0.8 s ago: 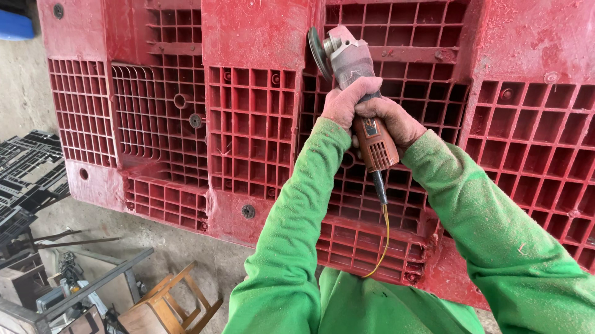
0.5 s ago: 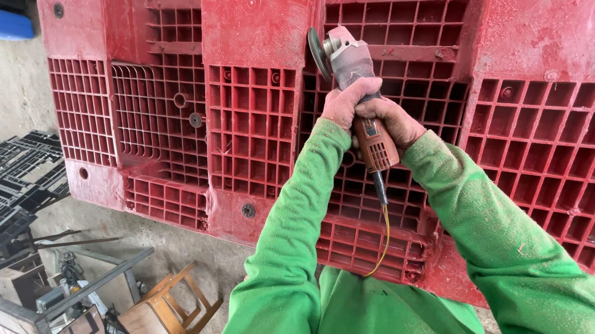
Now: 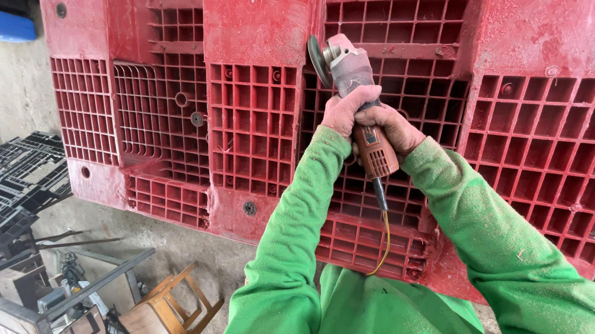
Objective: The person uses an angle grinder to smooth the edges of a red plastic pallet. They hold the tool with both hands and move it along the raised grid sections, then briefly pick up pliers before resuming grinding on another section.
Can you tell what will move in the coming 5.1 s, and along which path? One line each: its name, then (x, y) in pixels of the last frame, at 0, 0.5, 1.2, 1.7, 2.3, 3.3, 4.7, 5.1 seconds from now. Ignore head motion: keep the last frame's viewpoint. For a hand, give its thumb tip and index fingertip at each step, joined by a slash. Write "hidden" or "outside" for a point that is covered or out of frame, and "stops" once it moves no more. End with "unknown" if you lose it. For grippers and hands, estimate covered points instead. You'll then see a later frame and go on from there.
corded angle grinder: (359, 98) (375, 109) (351, 90) (351, 87) (349, 77) (349, 52) (360, 12) (363, 12)
left hand: (371, 89)/(373, 98) (389, 110)/(387, 111) (364, 94)/(363, 93) (365, 89)/(362, 90) (364, 77)/(361, 79) (364, 49)/(361, 56) (374, 15)/(371, 24) (374, 11)/(373, 22)
right hand: (360, 115)/(351, 121) (367, 156)/(373, 129) (336, 131)/(347, 103) (338, 125)/(348, 100) (338, 113)/(347, 90) (339, 88)/(347, 65) (351, 56)/(358, 33) (350, 55)/(360, 31)

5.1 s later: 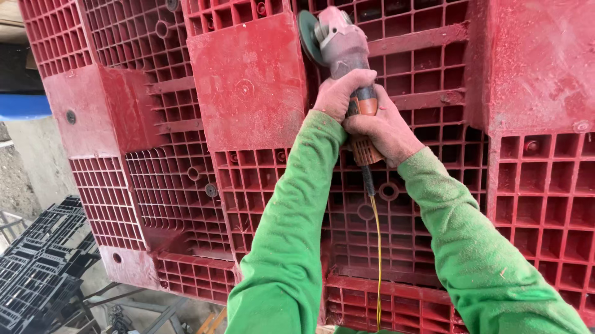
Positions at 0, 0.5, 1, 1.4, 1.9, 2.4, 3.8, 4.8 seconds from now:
corded angle grinder: (352, 75) (350, 77) (352, 106) (359, 83) (360, 98) (359, 124) (355, 184) (357, 154)
left hand: (364, 73)/(365, 80) (366, 81)/(365, 89) (368, 100)/(368, 108) (380, 69)/(378, 80) (382, 89)/(379, 98) (379, 114)/(377, 124) (373, 173)/(371, 178) (370, 146)/(368, 149)
right hand: (347, 125)/(352, 92) (346, 130)/(352, 101) (355, 150)/(353, 119) (370, 130)/(360, 97) (369, 145)/(362, 115) (366, 170)/(360, 138) (364, 231)/(359, 198) (354, 203)/(356, 167)

